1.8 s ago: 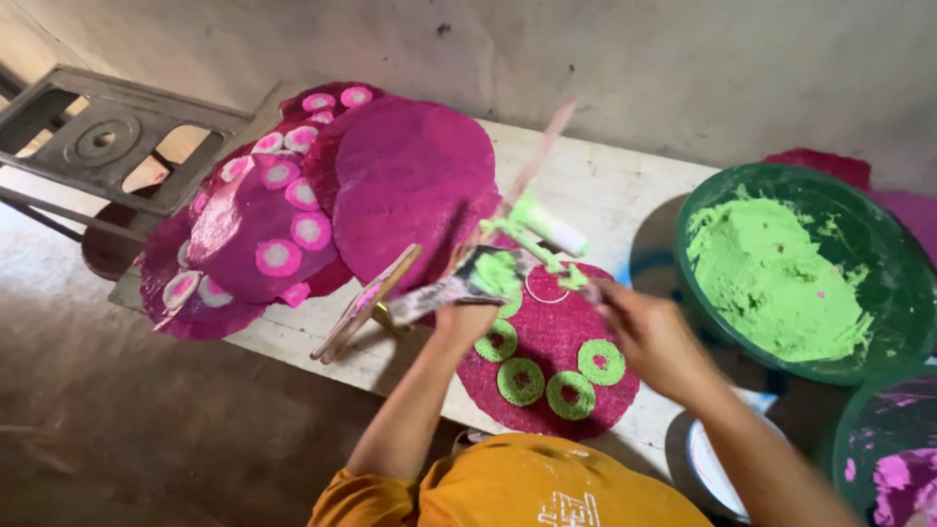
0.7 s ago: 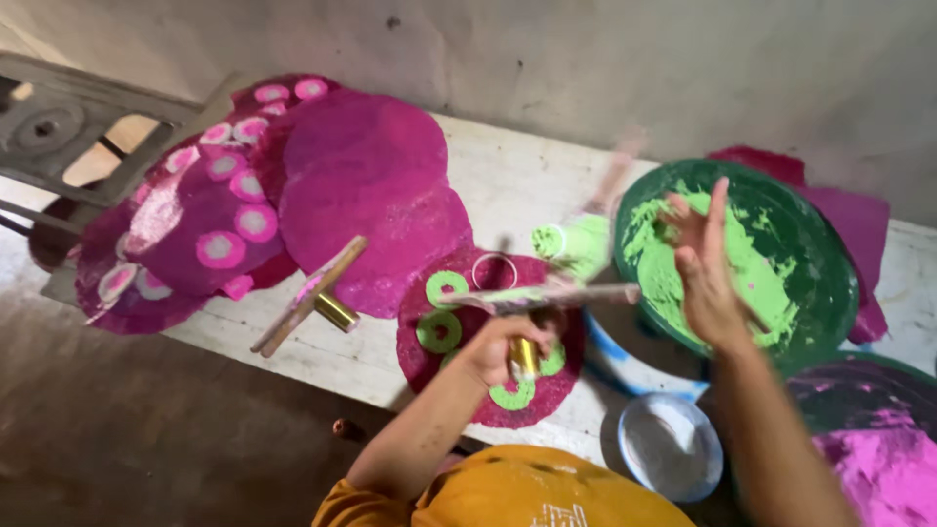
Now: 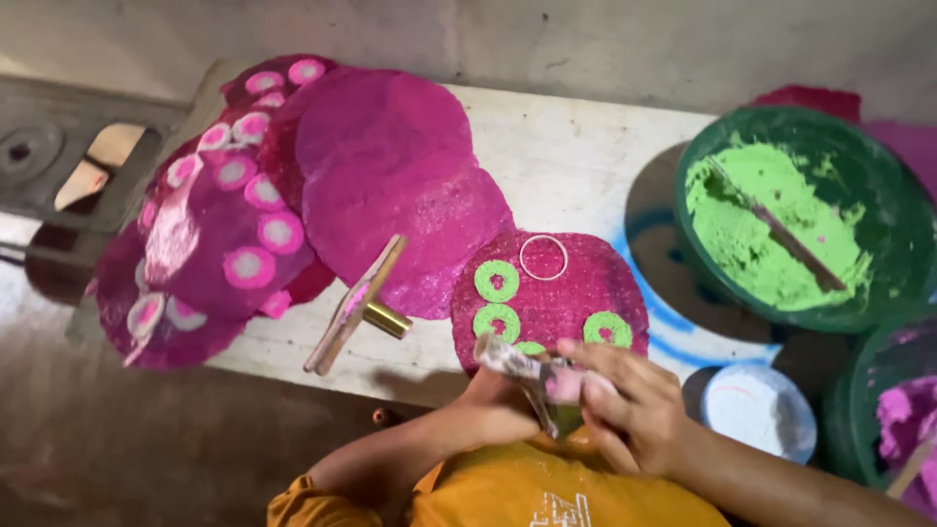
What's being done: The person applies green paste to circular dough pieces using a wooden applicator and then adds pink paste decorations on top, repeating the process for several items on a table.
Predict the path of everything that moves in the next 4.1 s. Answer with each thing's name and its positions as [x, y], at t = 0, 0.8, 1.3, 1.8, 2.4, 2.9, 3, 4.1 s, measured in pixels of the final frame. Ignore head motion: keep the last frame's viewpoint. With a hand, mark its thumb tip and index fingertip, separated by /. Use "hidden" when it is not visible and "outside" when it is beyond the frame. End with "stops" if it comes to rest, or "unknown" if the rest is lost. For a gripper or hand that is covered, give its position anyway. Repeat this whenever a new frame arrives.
wooden press body with brass barrel and green paste: [542, 395] [695, 366] [695, 357] [739, 391] [707, 355] [629, 332] [618, 328] [505, 317]
wooden plunger with green paste: [574, 392] [711, 387] [707, 393] [747, 435] [722, 395] [654, 364] [656, 358] [525, 293]
white ring mold: [543, 258] [543, 258] [543, 258] [543, 258] [543, 258] [543, 258] [474, 311] [496, 332]
round dark red mesh mat with green dough rings: [550, 310] [563, 327] [562, 341] [567, 339] [554, 300] [545, 315] stops
left hand: [570, 397]/[588, 395] [480, 393]/[493, 374] [546, 425]/[546, 409] [597, 246]/[600, 244] [469, 295]/[451, 274] [462, 346]/[459, 316] [473, 349]/[483, 327] [416, 245]/[438, 249]
right hand: [584, 405]/[573, 375] [661, 424]/[712, 390] [654, 420]/[683, 395] [684, 457]/[709, 428] [664, 428]/[678, 399] [607, 406]/[616, 377] [605, 397]/[607, 365] [560, 308]/[575, 348]

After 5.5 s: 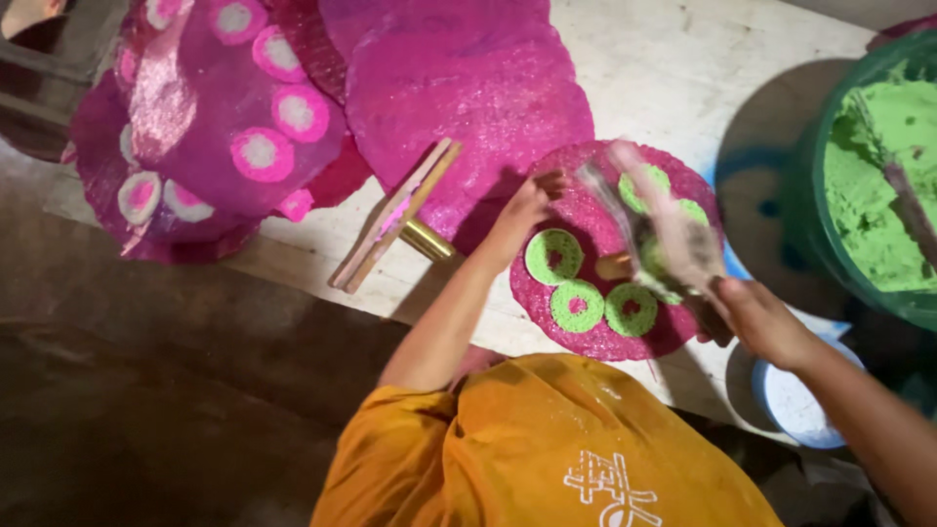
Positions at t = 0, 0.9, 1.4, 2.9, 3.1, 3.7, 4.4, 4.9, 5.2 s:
wooden press body with brass barrel and green paste: [651, 256] [750, 279] [674, 280] [642, 248] [686, 227] [781, 265] [740, 261] [735, 454] [682, 413]
wooden plunger with green paste: [684, 249] [806, 300] [715, 282] [660, 232] [711, 212] [823, 271] [780, 272] outside outside
white ring mold: [553, 256] [613, 239] [606, 252] [606, 252] [606, 252] [599, 252] [573, 190] [573, 176] [573, 176]
left hand: [557, 199]/[561, 179] [600, 275]/[625, 193] [645, 199]/[661, 179] [574, 157]/[602, 163] [610, 170]/[622, 161] [601, 288]/[624, 197] [654, 276]/[657, 188] [729, 413]/[740, 398] [669, 387]/[690, 373]
right hand: [724, 276]/[692, 309] [823, 358]/[732, 315] [740, 323]/[685, 334] [695, 253]/[703, 279] [744, 251]/[734, 278] [841, 328]/[758, 316] [784, 331]/[747, 331] outside outside

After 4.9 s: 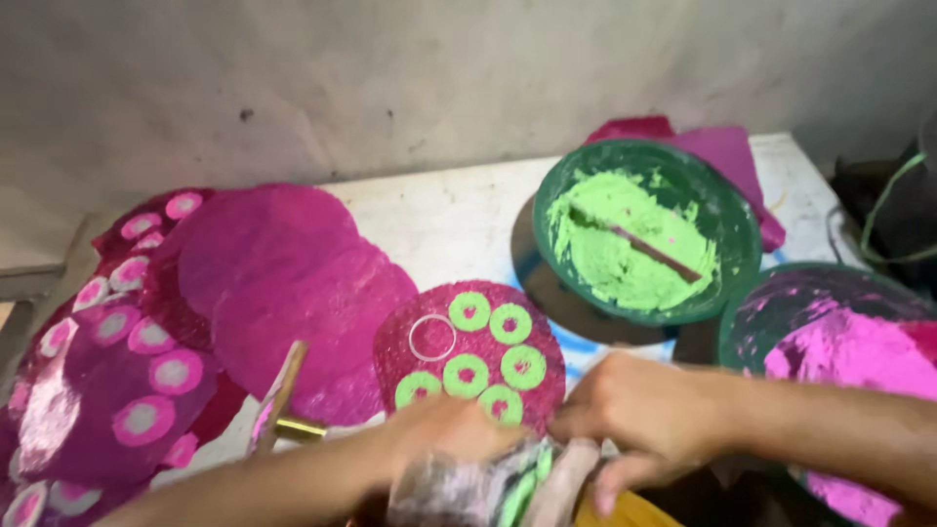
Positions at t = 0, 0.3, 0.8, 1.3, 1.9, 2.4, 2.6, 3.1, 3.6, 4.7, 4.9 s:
wooden press body with brass barrel and green paste: [490, 490] [520, 488] [503, 358] [524, 280] [555, 249] [555, 254] [553, 250] [487, 284] [426, 353] [391, 339] [394, 358]
wooden plunger with green paste: [559, 490] [634, 490] [549, 291] [519, 221] [549, 193] [544, 200] [543, 198] [506, 218] [456, 301] [410, 274] [430, 305]
wooden spatula with green paste: [638, 244] [638, 244] [632, 231] [626, 218] [691, 191] [637, 238] [641, 262] [649, 257] [529, 332] [486, 303] [474, 333]
left hand: [510, 464]/[524, 449] [495, 469]/[517, 450] [528, 381]/[544, 376] [544, 283]/[547, 278] [576, 247]/[578, 248] [575, 251]/[576, 249] [571, 250]/[573, 249] [517, 280]/[517, 255] [417, 333]/[448, 318] [400, 341]/[370, 286] [400, 350]/[410, 333]
right hand: [605, 514]/[588, 442] [663, 506]/[673, 485] [621, 230]/[596, 214] [636, 221]/[638, 216] [672, 198]/[665, 190] [647, 241]/[641, 236] [655, 268]/[642, 261] [684, 264]/[656, 257] [501, 364]/[471, 344] [447, 328]/[447, 324] [438, 363]/[426, 346]

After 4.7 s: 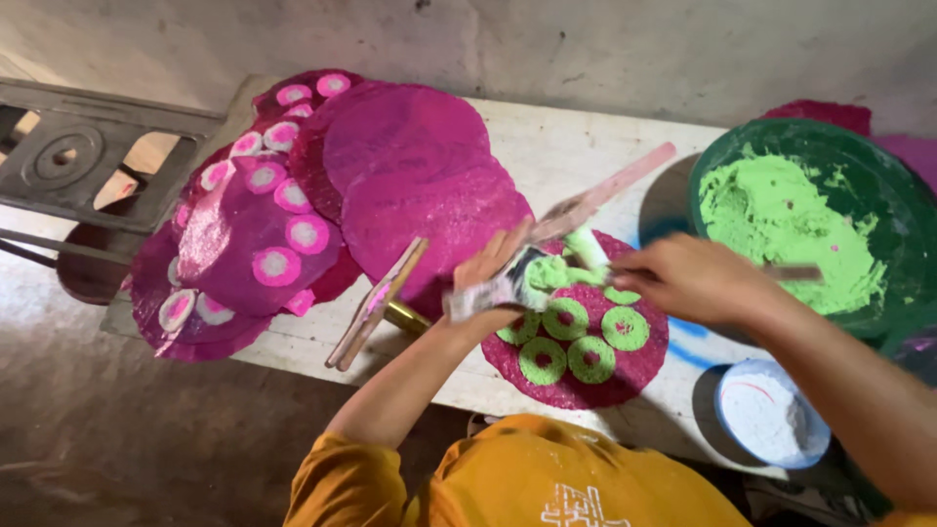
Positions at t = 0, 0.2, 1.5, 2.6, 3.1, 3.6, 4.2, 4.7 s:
wooden press body with brass barrel and green paste: [530, 278] [523, 298] [511, 245] [504, 259] [589, 309] [583, 376] [573, 364] [561, 401]
wooden plunger with green paste: [571, 220] [577, 257] [515, 161] [548, 225] [671, 233] [689, 423] [739, 333] [608, 417]
wooden spatula with green paste: [674, 274] [642, 300] [584, 269] [628, 269] [820, 292] stops
left hand: [538, 284]/[525, 220] [535, 292]/[542, 278] [525, 251]/[515, 221] [510, 280]/[524, 262] [571, 342]/[631, 328] [585, 426]/[601, 381] [594, 397]/[608, 362] [577, 419]/[590, 385]
right hand: [615, 285]/[609, 282] [586, 317]/[576, 297] [590, 296]/[585, 280] [649, 292]/[643, 264] [773, 255]/[785, 185] [757, 314]/[728, 262] [766, 317]/[795, 226] [632, 441]/[611, 372]

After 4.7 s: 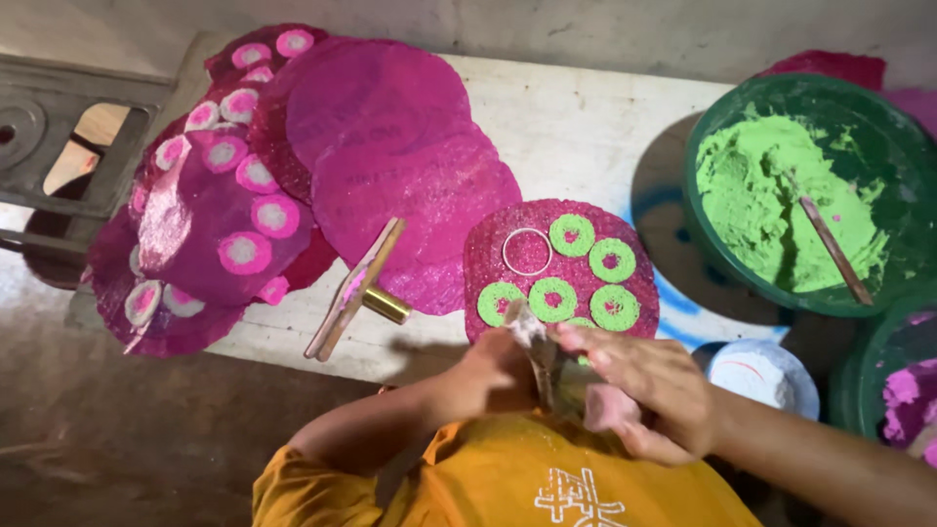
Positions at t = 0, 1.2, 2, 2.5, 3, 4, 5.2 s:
wooden press body with brass barrel and green paste: [545, 373] [854, 324] [775, 301] [672, 279] [528, 335] [538, 272] [653, 275]
wooden plunger with green paste: [589, 398] [894, 389] [821, 349] [718, 309] [561, 310] [555, 261] [701, 275]
white ring mold: [527, 250] [527, 250] [527, 250] [518, 296] stops
left hand: [564, 385]/[578, 350] [637, 367]/[630, 369] [495, 259]/[481, 249] [501, 289]/[491, 278] [440, 233]/[496, 211] [463, 202]/[480, 214] [526, 319]/[509, 255]
right hand: [615, 420]/[591, 355] [784, 422]/[801, 366] [728, 389]/[740, 343] [647, 372]/[674, 317] [597, 335]/[570, 370] [571, 272]/[589, 299] [722, 310]/[670, 311]

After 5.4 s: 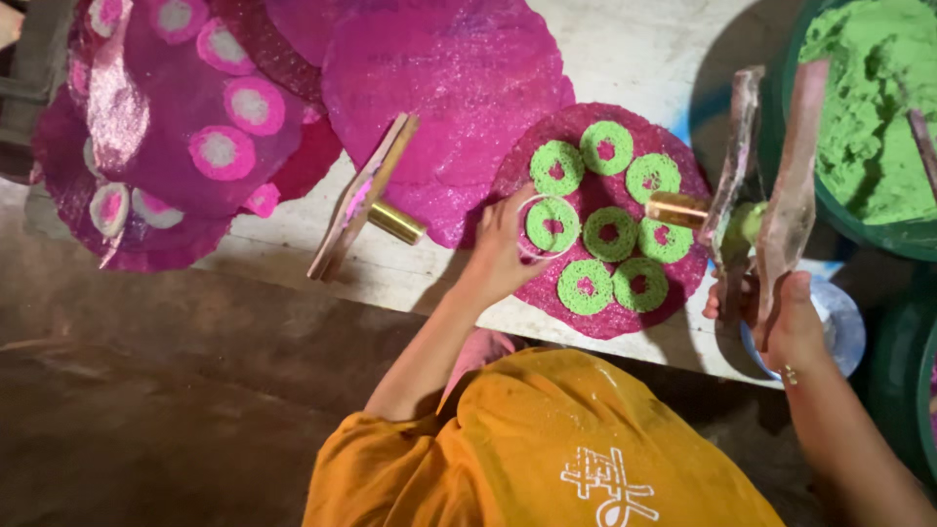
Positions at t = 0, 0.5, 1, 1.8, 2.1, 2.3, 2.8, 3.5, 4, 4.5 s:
wooden press body with brass barrel and green paste: [725, 220] [691, 240] [531, 280] [510, 263] [506, 277] [563, 277] [681, 253] [549, 18] outside outside
wooden plunger with green paste: [788, 222] [748, 244] [547, 257] [519, 248] [519, 264] [581, 264] [716, 257] [521, 3] outside outside
white ring mold: [546, 227] [522, 277] [512, 282] [512, 282] [512, 282] [512, 282] [512, 277] [448, 139] stops
wooden press with brass barrel and pink paste: [365, 199] [365, 199] [365, 199] [365, 199] [365, 199] [365, 199] [365, 199] [356, 186] [368, 150] [498, 313]
left hand: [550, 266]/[529, 192] [521, 311]/[508, 234] [416, 192]/[448, 209] [408, 185]/[431, 209] [414, 198]/[435, 222] [449, 216]/[500, 214] [521, 306]/[490, 237] [400, 205]/[389, 194] [401, 179]/[377, 149] [489, 331]/[525, 307]
right hand: [811, 280]/[727, 265] [777, 293]/[705, 286] [587, 250]/[610, 302] [554, 257]/[583, 258] [557, 269]/[581, 290] [632, 265]/[629, 279] [740, 293]/[676, 301] [525, 66]/[557, 46] [416, 83]/[408, 70] [565, 331]/[565, 242]

